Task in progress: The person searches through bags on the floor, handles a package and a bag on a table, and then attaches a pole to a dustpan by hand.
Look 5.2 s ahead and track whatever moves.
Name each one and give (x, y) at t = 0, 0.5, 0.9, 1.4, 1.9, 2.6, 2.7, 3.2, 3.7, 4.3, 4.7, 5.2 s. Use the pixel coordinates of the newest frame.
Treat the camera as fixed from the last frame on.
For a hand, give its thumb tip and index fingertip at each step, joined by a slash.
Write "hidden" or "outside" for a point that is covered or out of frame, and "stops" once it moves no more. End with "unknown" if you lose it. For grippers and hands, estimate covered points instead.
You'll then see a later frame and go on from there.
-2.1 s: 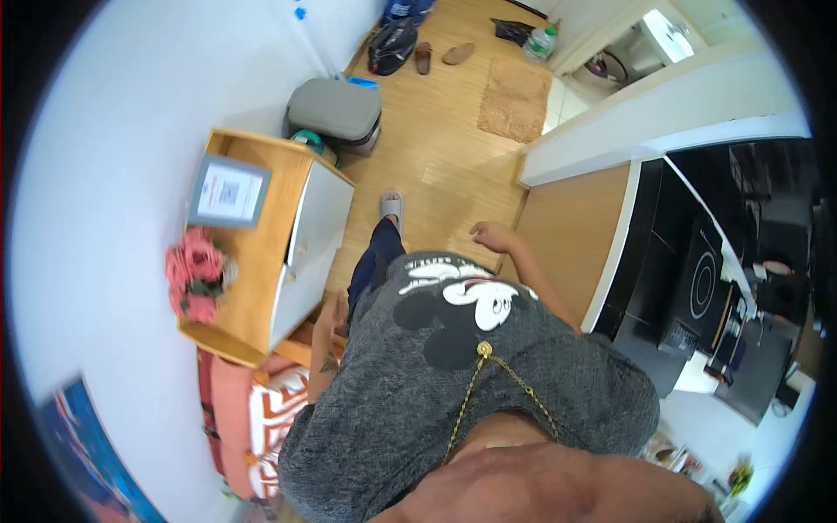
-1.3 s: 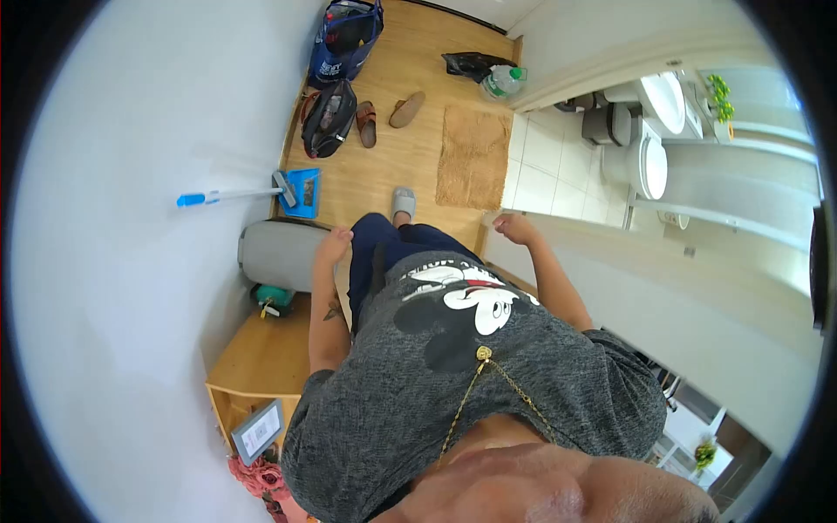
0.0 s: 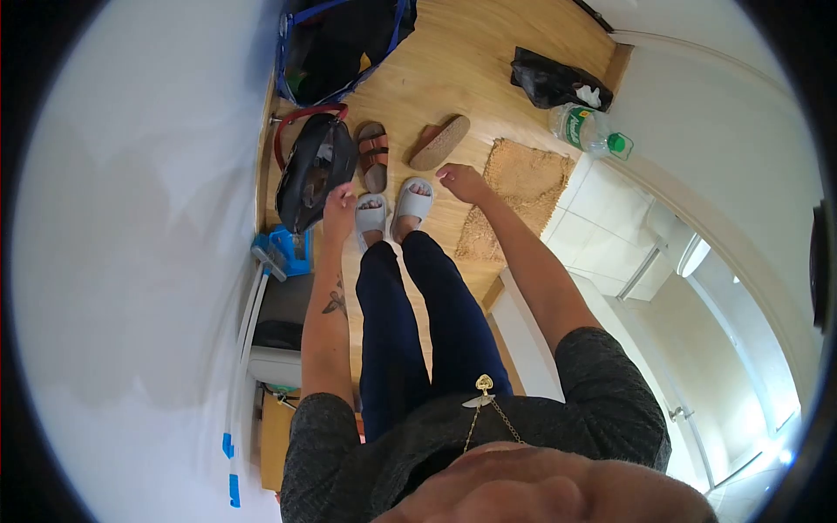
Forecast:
blue tote bag: (343, 46) (346, 44) (333, 52) (332, 49) (327, 51) (326, 55) (321, 58) (328, 58) (344, 58) (335, 54) (348, 68) (351, 68)
black bag with yellow logo: (351, 42) (351, 42) (339, 41) (353, 34) (326, 35) (298, 20) (288, 19) (286, 15) (269, 3) (297, 13) (264, 4) (241, 6)
left hand: (353, 193)/(350, 185) (349, 74)/(339, 69) (303, 52)/(298, 53) (375, 82)/(377, 82) (318, 71)/(319, 59) (341, 40)/(332, 27) (334, 38)/(321, 21) (358, 39)/(357, 34) (343, 20)/(336, 24) (352, 20)/(343, 18) (333, 7)/(326, 7) outside
right hand: (440, 180)/(437, 176) (371, 86)/(368, 71) (375, 107)/(373, 102) (384, 100)/(379, 94) (391, 96)/(386, 92) (392, 83)/(387, 80) (391, 73)/(386, 70) (384, 85)/(379, 82) (400, 88)/(397, 83) (390, 101)/(382, 91) (401, 90)/(396, 84) (398, 92)/(395, 86)

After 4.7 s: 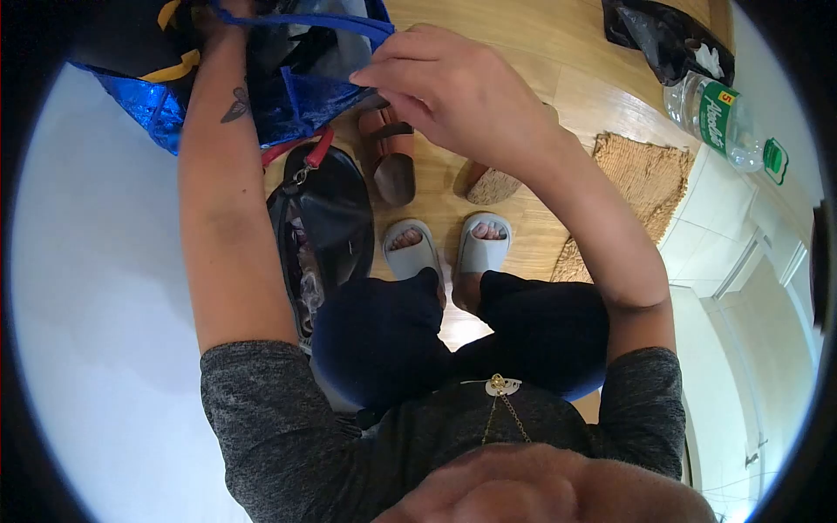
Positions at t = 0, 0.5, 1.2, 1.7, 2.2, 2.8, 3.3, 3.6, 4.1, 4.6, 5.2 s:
blue tote bag: (262, 76) (257, 75) (251, 57) (250, 107) (239, 112) (255, 110) (258, 104) (267, 112) (248, 117) stops
black bag with yellow logo: (137, 37) (112, 58) (91, 70) (105, 115) (76, 142) (180, 94) (163, 100) (203, 91) (137, 139) stops
black handbag with red handles: (322, 229) (322, 229) (322, 229) (322, 229) (322, 229) (322, 229) (322, 229) (322, 229) (306, 247) (303, 253) (323, 235)
left hand: outside outside outside (282, 148)/(262, 116) (238, 189)/(226, 149) (278, 70)/(282, 42) (290, 122)/(291, 67) (301, 139)/(305, 94) (282, 323)/(272, 310) (284, 337)/(246, 321) (288, 345)/(249, 329)
right hand: (391, 91)/(367, 78) (380, 102)/(359, 87) (359, 151)/(335, 140) (375, 179)/(349, 169) (345, 190)/(333, 184) (344, 176)/(310, 167) (351, 162)/(331, 155) (351, 159)/(328, 157) (313, 298)/(299, 300) (281, 264)/(241, 267) (311, 245)/(311, 239)

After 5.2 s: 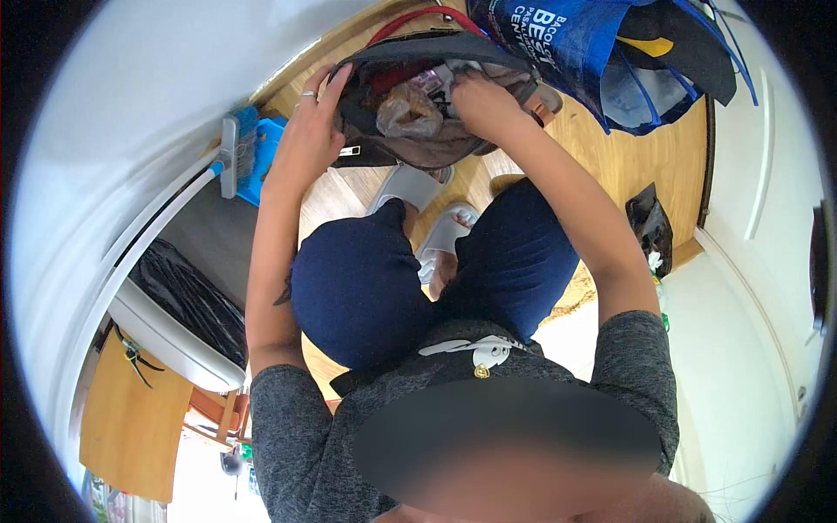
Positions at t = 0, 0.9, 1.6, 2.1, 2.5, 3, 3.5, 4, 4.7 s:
black handbag with red handles: (425, 102) (435, 107) (431, 108) (444, 106) (444, 101) (433, 101) (435, 100) (441, 101) (429, 105)
white plastic bundle: (454, 81) (462, 119) (496, 111) (518, 96) (475, 107) (475, 104) (474, 101) stops
left hand: (330, 129)/(350, 66) (337, 118)/(345, 60) (333, 121)/(348, 64) (346, 135)/(378, 81) (344, 162)/(374, 124) (336, 125)/(355, 110) (340, 128)/(358, 117) (351, 147)/(331, 139) (326, 135)/(319, 94)
right hand: (460, 101)/(456, 97) (487, 126)/(472, 123) (515, 105)/(513, 105) (530, 86)/(531, 87) (492, 95)/(491, 90) (449, 99)/(422, 83) (451, 99)/(430, 87) (426, 138)/(397, 130) (398, 110)/(385, 96)

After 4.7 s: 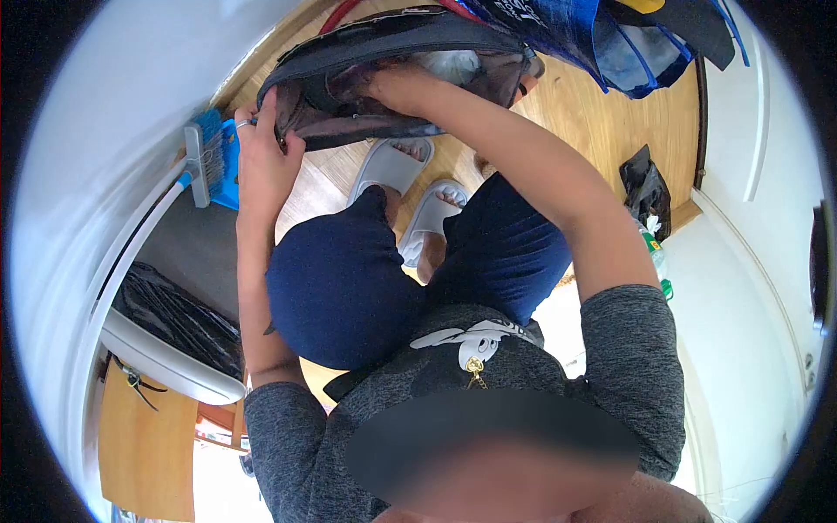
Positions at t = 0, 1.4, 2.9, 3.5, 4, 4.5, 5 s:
blue tote bag: (595, 37) (595, 37) (595, 37) (642, 27) (639, 23) (661, 33) (638, 24)
black bag with yellow logo: (680, 24) (680, 24) (680, 24) (680, 24) (680, 24) (674, 29) (709, 130)
black handbag with red handles: (399, 81) (417, 75) (392, 75) (366, 70) stops
left hand: (286, 129)/(273, 87) (302, 131)/(289, 74) (278, 111)/(259, 63) (354, 17)/outside outside (626, 3)/outside outside
right hand: (365, 90)/(350, 77) (389, 107)/(368, 95) (352, 105)/(333, 95) (676, 117)/(678, 89) (588, 99)/(587, 83) (704, 36)/(713, 39) (792, 320)/(796, 324)

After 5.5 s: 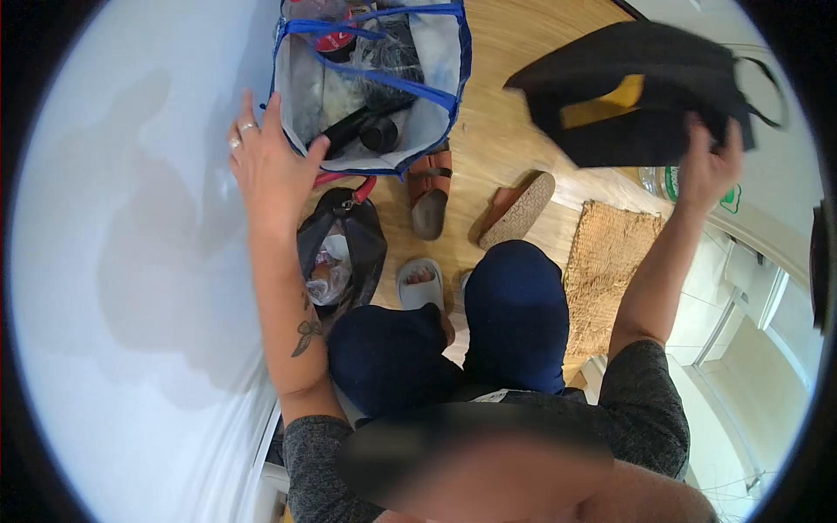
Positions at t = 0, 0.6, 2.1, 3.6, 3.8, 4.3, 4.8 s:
blue tote bag: (369, 85) (378, 78) (387, 92) (359, 99) (368, 99) (386, 81) (359, 109)
black bag with yellow logo: (634, 98) (534, 90) (529, 80) (512, 95) (526, 69) outside (323, 19)
dark plastic-wrapped package: (390, 63) (386, 66) (416, 66) (416, 58) (416, 58) hidden hidden
left hand: (314, 138)/(281, 95) (370, 72)/(355, 55) (406, 68)/(391, 56) (396, 223)/(404, 181) (377, 206)/(388, 174) (312, 178)/(310, 169) (319, 174)/(315, 164)
right hand: (695, 116)/(708, 107) (546, 53)/(586, 29) (490, 90)/(487, 52) (503, 74)/(521, 68) (569, 38)/(571, 40) (343, 63)/(336, 28) (369, 84)/(365, 80)

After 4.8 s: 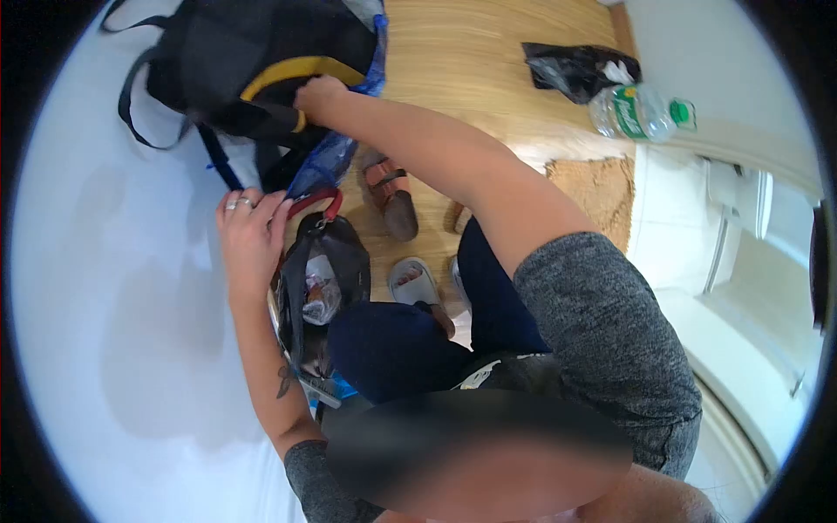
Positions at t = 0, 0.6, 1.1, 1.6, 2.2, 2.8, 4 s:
black bag with yellow logo: (255, 65) (319, 104) (263, 91) stops
white plastic bundle: (320, 271) (320, 271) (320, 271) (320, 271) (320, 271) (330, 260) (298, 278)
left hand: (283, 204)/(277, 197) (221, 268)/(216, 250) (294, 394)/(284, 391) (316, 358)/(307, 352) (284, 335)/(276, 333) (265, 331)/(261, 328) (339, 291)/(317, 264)
right hand: (310, 113)/(306, 110) (324, 131)/(321, 102) (311, 198)/(307, 189) (312, 280)/(301, 289) (308, 297)/(295, 301) (328, 304)/(314, 290) (298, 272)/(295, 264)

